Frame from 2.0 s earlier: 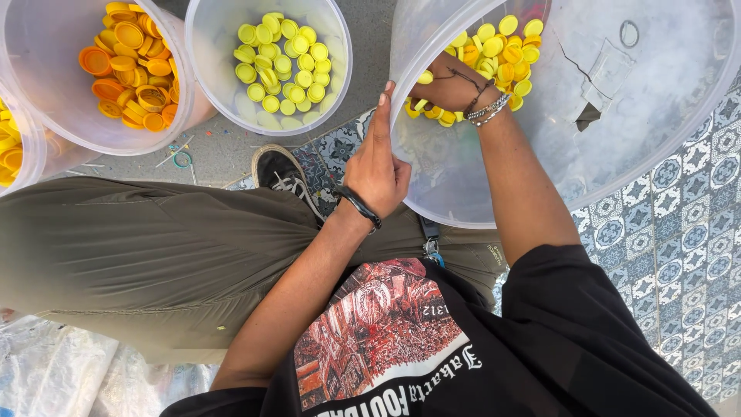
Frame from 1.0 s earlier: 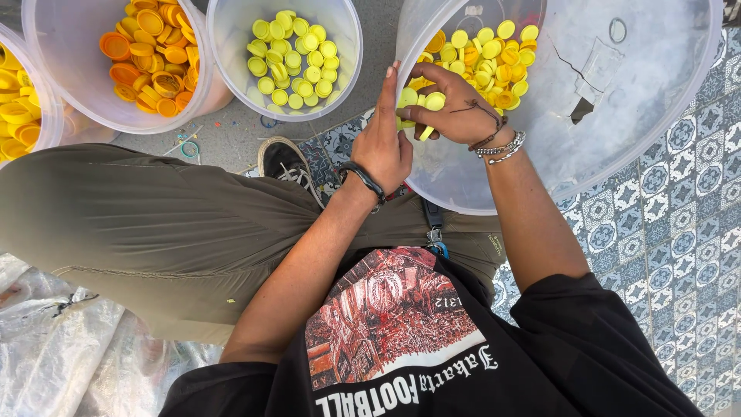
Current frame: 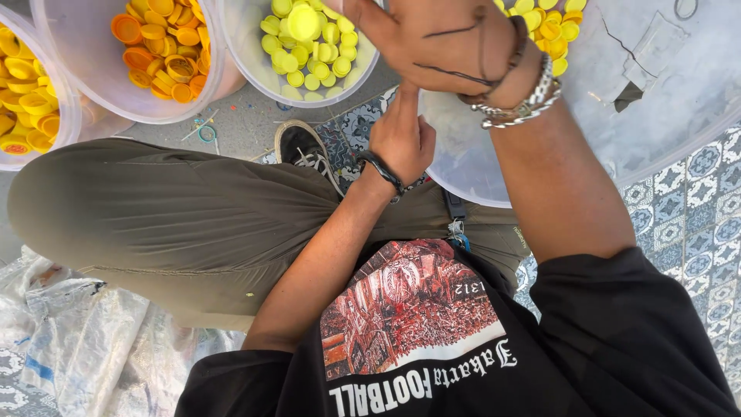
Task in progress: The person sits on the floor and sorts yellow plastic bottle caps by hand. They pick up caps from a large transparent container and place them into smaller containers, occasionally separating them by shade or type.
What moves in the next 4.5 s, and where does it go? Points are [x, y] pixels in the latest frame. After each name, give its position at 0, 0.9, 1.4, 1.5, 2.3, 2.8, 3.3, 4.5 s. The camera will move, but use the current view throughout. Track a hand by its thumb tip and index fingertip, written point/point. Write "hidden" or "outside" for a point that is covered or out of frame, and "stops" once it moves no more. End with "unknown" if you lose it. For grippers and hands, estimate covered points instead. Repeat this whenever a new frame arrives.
large cracked transparent container: [591, 75] [596, 95] [592, 94] [590, 94] [590, 101] [595, 103] [592, 96] [600, 103]
handful of light yellow bottle caps: hidden hidden hidden hidden hidden [488, 103] [480, 87] [470, 91]
left hand: [418, 125]/[407, 61] [412, 133]/[399, 67] [408, 135]/[391, 71] [408, 135]/[391, 69] [410, 133]/[397, 71] [410, 141]/[399, 73] stops

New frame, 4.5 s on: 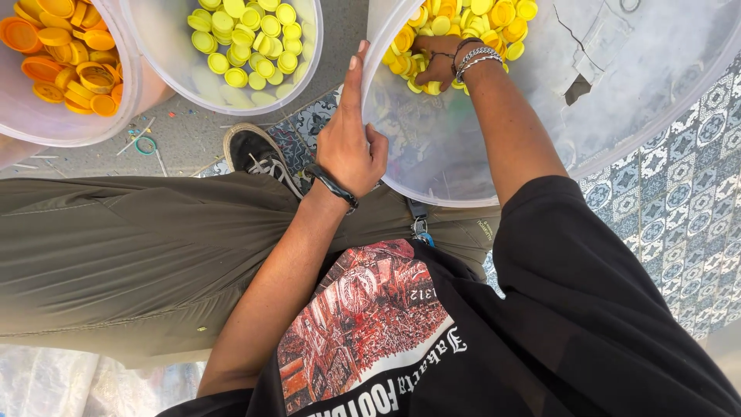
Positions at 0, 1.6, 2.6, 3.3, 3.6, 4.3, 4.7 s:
large cracked transparent container: [549, 75] [537, 50] [492, 10] outside outside outside [450, 43]
handful of light yellow bottle caps: [426, 70] [231, 69] hidden hidden hidden hidden hidden
golden yellow bottle cap: hidden [271, 23] hidden [268, 10] [254, 8] outside outside
left hand: [366, 130]/[341, 63] [395, 120]/[378, 57] [450, 76]/[449, 27] [452, 94]/[453, 64] [448, 94]/[462, 84] [405, 102]/[394, 61] [433, 98]/[430, 20]
right hand: [417, 85]/[412, 55] [248, 86]/[238, 35] unknown

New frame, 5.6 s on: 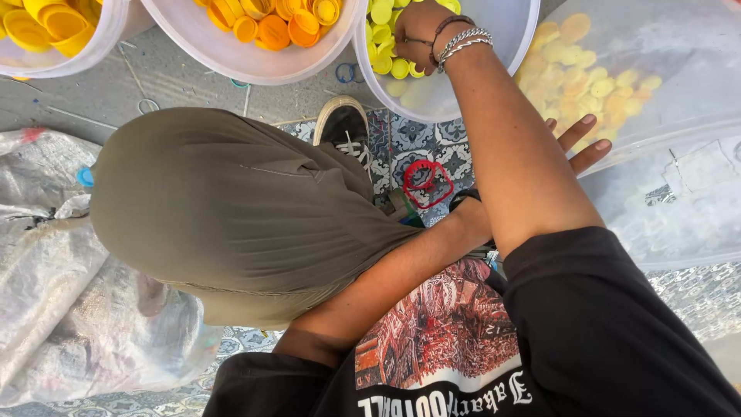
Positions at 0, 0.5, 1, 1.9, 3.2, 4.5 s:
large cracked transparent container: [643, 133] [654, 139] [609, 145] [568, 131] [620, 160] [634, 233]
golden yellow bottle cap: [21, 78] hidden hidden outside hidden hidden
left hand: [580, 195]/[607, 147] [593, 227]/[620, 148] [572, 147]/[646, 114] [6, 103]/outside [477, 264]/[442, 180] [460, 182]/[509, 132]
right hand: [400, 62]/[405, 60] [400, 63]/[402, 50] [654, 160]/[663, 121] [462, 213]/[480, 188] [429, 209]/[465, 156] unknown

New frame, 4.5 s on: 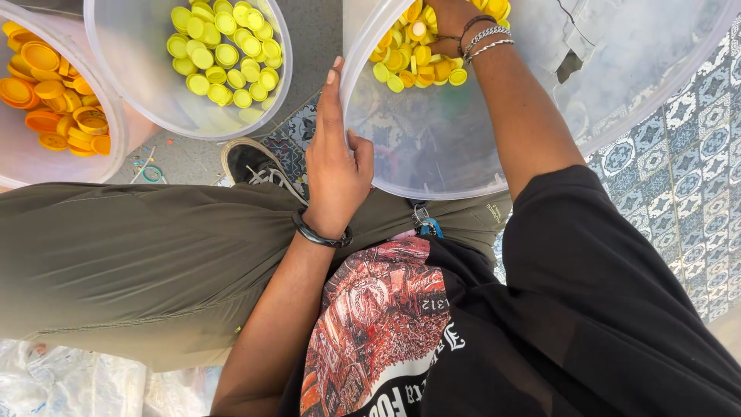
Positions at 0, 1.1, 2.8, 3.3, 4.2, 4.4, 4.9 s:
large cracked transparent container: [535, 70] [525, 46] [509, 77] [512, 89] [503, 92] [495, 93] [502, 92]
left hand: [349, 135]/[321, 72] [350, 128]/[312, 56] [332, 134]/[299, 71] stops

